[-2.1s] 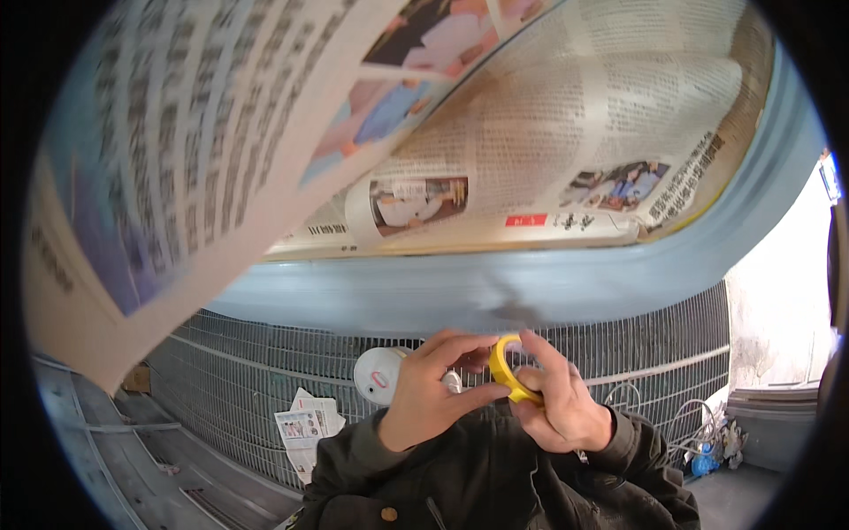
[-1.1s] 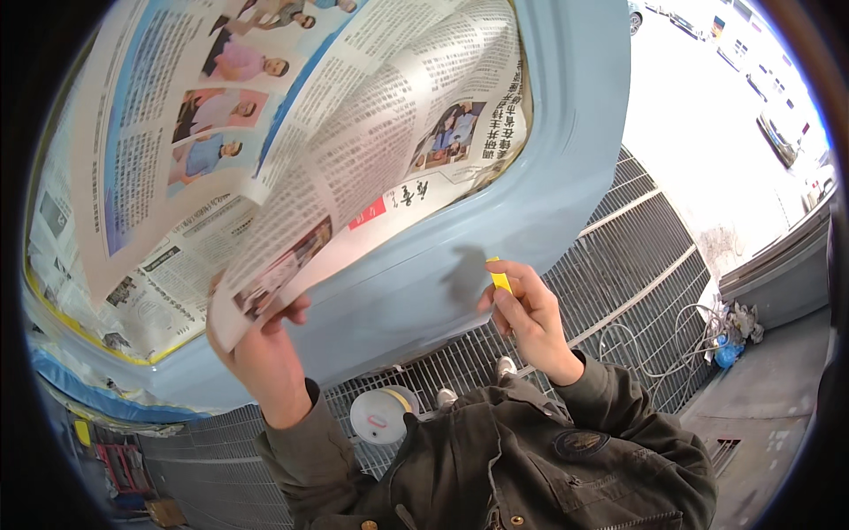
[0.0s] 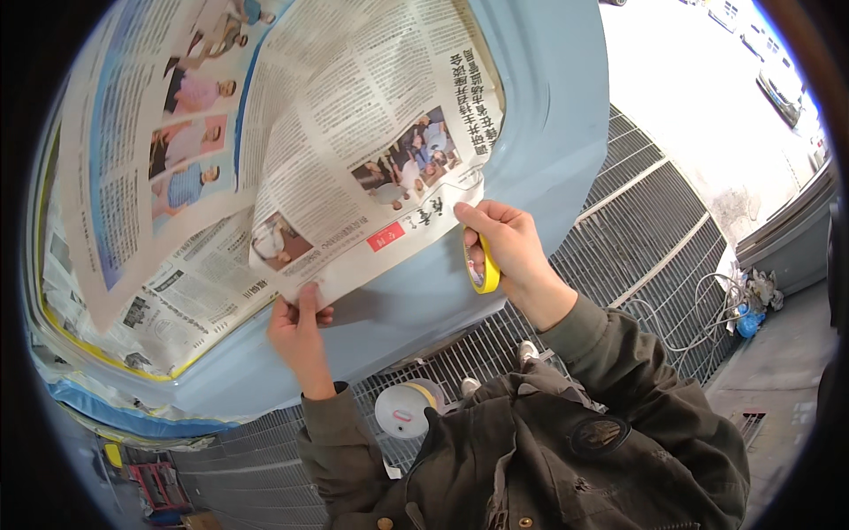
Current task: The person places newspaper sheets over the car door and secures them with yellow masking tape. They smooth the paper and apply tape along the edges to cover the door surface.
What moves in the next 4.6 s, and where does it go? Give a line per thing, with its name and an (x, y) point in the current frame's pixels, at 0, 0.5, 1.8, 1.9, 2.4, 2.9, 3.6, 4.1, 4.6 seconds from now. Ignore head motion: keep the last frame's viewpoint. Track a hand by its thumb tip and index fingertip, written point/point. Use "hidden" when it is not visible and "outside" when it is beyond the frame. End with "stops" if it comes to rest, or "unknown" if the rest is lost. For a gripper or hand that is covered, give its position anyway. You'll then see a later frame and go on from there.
yellow masking tape roll: (480, 261) (495, 239) (517, 338) (525, 326) (534, 316) (542, 341) (479, 379) (542, 268) (522, 208)
newspaper sheet with color photos: (292, 132) (304, 160) (317, 213) stops
long yellow tape strip: hidden hidden (470, 345) (474, 350) (444, 368) (421, 397) (412, 381) (424, 322) (388, 274)
left hand: (303, 284)/(304, 283) (317, 278)/(292, 279) (445, 345)/(443, 341) (434, 364)/(433, 360) (358, 410)/(350, 411) (385, 419)/(372, 426) (377, 425)/(357, 432) (339, 372)/(334, 377) (308, 337)/(309, 342)
right hand: (456, 202)/(463, 223) (459, 195)/(465, 203) (548, 353)/(506, 325) (546, 337)/(512, 317) (531, 321)/(527, 320) (542, 318)/(533, 302) (469, 369)/(461, 363) (514, 273)/(511, 263) (481, 209)/(494, 193)

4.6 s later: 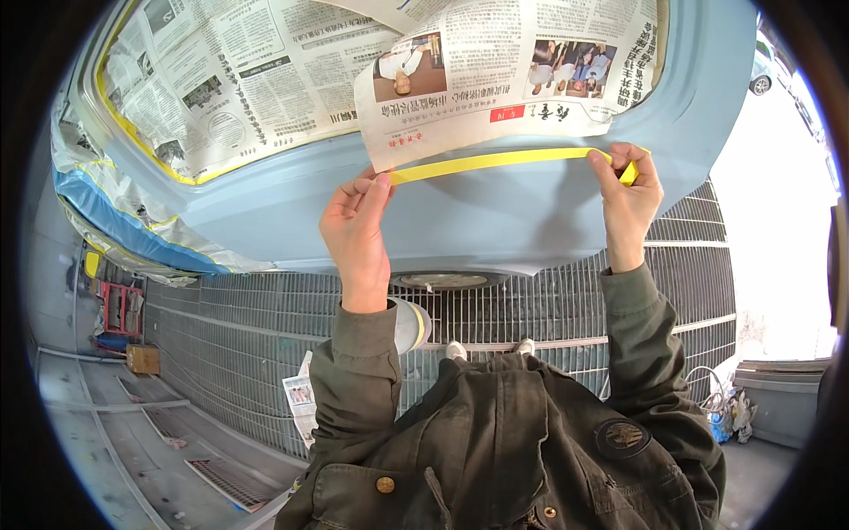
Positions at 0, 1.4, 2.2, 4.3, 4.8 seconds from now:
yellow masking tape roll: (626, 174) (612, 155) (545, 223) (636, 144) (633, 95)
newspaper sheet with color photos: (464, 46) (464, 29) (460, 25) outside outside
long yellow tape strip: (491, 159) (479, 149) (479, 155) (474, 135) (481, 110)
left hand: (380, 178)/(377, 185) (363, 174)/(359, 183) (357, 178)/(351, 185) (394, 158)/(412, 141) (403, 133)/(420, 110)
right hand: (592, 155)/(608, 148) (565, 138)/(592, 129) (536, 186)/(537, 175) (583, 152)/(569, 134) (593, 122)/(579, 109)

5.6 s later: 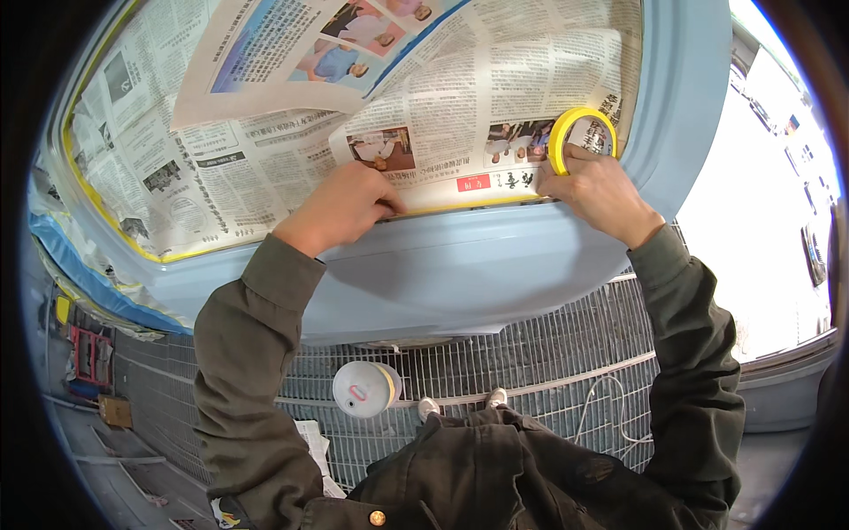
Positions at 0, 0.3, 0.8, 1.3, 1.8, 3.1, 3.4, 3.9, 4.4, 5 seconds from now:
yellow masking tape roll: (582, 142) (583, 141) (578, 143) (570, 142) (564, 138) (692, 245) (662, 286) (649, 304) (644, 275) (638, 272)
left hand: (388, 214)/(396, 208) (388, 214)/(400, 207) (385, 220)/(398, 212) (475, 215)/(481, 202) (485, 205)/(501, 190) (533, 204)/(544, 189) (545, 202)/(552, 182) (563, 194)/(552, 191) (552, 196)/(545, 195) (569, 207)/(572, 184)
right hand: (562, 191)/(551, 186) (562, 191)/(551, 187) (557, 188)/(552, 190) (553, 190)/(553, 193) (551, 191)/(550, 196) (648, 273)/(636, 263) (626, 307)/(616, 299) (614, 321)/(604, 309) (613, 298)/(605, 291) (608, 296)/(600, 292)

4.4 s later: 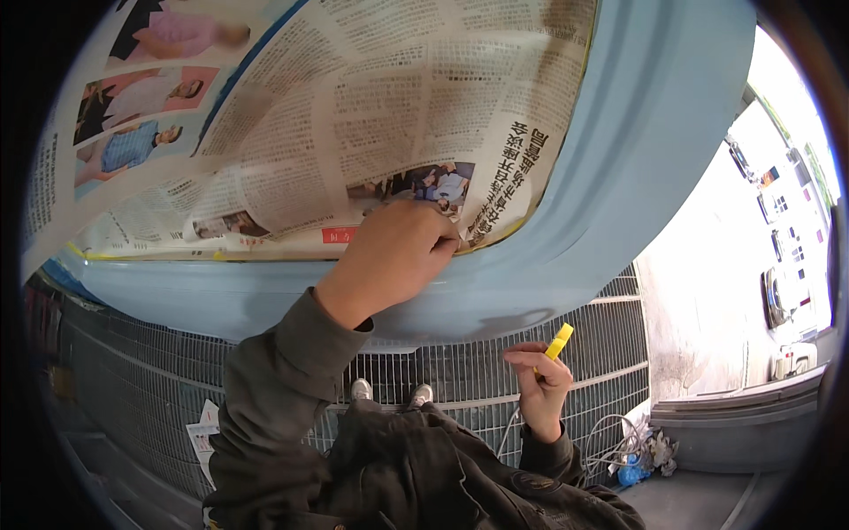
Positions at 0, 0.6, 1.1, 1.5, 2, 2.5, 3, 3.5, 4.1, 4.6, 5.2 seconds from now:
yellow masking tape roll: (558, 343) (552, 340) (522, 344) (515, 353) (510, 352) (511, 356) (509, 360) (459, 376) (487, 368) (431, 402) (395, 375)
short yellow tape strip: hidden hidden hidden hidden hidden hidden hidden hidden (446, 358) (466, 331) (447, 243)
left hand: (449, 245)/(444, 242) (464, 266)/(474, 237) (459, 266)/(478, 228) (461, 268)/(475, 229) (466, 254)/(475, 236) (460, 250)/(466, 241) (453, 253)/(464, 242) (447, 386)/(451, 351) (419, 347)/(416, 341) (428, 358)/(432, 331) (412, 311)/(414, 256)
right hand: (517, 362)/(506, 355) (510, 360)/(499, 357) (478, 367)/(465, 363) (476, 377)/(460, 370) (473, 377)/(454, 369) (472, 380)/(454, 373) (467, 386)/(454, 381) (449, 404)/(488, 347) (469, 378)/(470, 363) (437, 388)/(432, 350) (476, 250)/(468, 261)

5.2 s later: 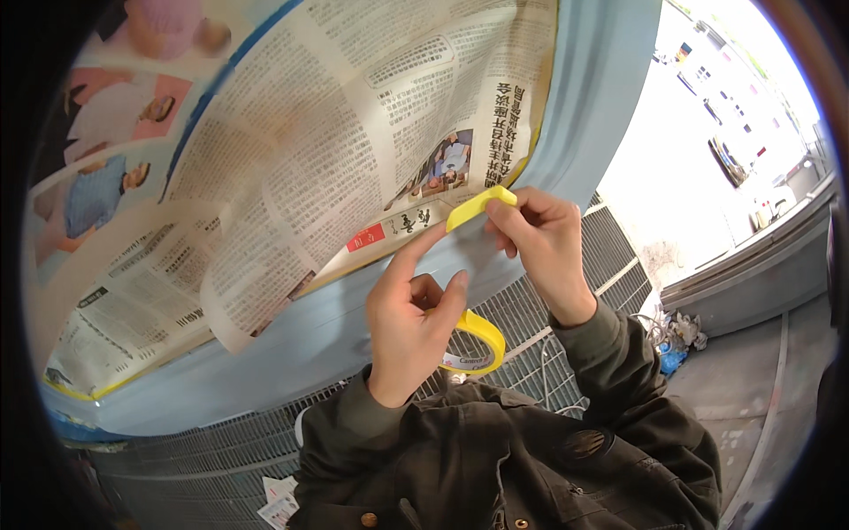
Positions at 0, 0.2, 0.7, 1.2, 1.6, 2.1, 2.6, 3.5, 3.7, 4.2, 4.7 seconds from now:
yellow masking tape roll: (471, 343) (448, 343) (434, 355) (435, 324) (434, 322) (452, 313) (476, 294) (494, 272) (477, 283) (419, 303) (477, 335)
short yellow tape strip: (478, 203) (461, 195) (452, 199) (464, 197) (464, 198) (463, 202) (476, 204) (491, 197) stops
left hand: (459, 280)/(438, 231) (453, 277)/(420, 213) (447, 297)/(436, 247) (457, 255)/(448, 221) (458, 253)/(445, 214) (459, 245)/(458, 205) (469, 232)/(465, 209) (486, 228)/(482, 204) (468, 241)/(460, 218) (403, 268)/(385, 250) (450, 301)/(434, 292)
right hand: (490, 203)/(485, 216) (477, 195)/(477, 211) (471, 200)/(473, 206) (468, 201)/(478, 203) (470, 201)/(485, 199) (491, 202)/(503, 204) (558, 190)/(561, 190) (549, 241)/(554, 237) (554, 244)/(558, 240) (553, 251)/(553, 251) (473, 359)/(446, 268)

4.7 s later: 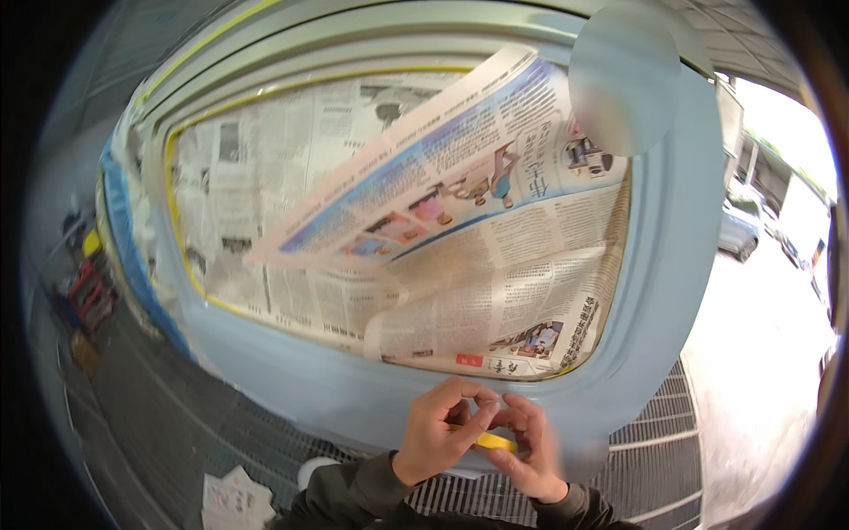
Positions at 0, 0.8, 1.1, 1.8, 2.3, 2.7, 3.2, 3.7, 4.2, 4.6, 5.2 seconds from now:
yellow masking tape roll: (495, 441) (660, 97) (643, 95) (614, 74) (678, 120) (709, 202) (443, 155) (434, 145) hidden hidden hidden
newspaper sheet with color photos: (471, 238) (500, 236) (479, 233) (464, 241) (471, 230) (481, 231) (457, 235) stops
left hand: (491, 409)/(486, 401) (372, 260)/(363, 251) (337, 185)/(329, 179) (442, 97)/(435, 76) (416, 84)/(400, 84) (392, 89)/(381, 89) (401, 127)/(406, 107) (411, 133)/(417, 127) (380, 88)/(384, 93) (383, 81)/(378, 88) (470, 156)/(488, 106)
right hand: (483, 457)/(503, 395) (572, 141)/(559, 96) (553, 133)/(555, 108) (521, 96)/(542, 99) (581, 100)/(600, 93) (625, 146)/(638, 140) (446, 181)/(451, 89) (405, 167)/(408, 101) (571, 106)/(587, 106) (560, 92)/(581, 100) (553, 90)/(573, 107)

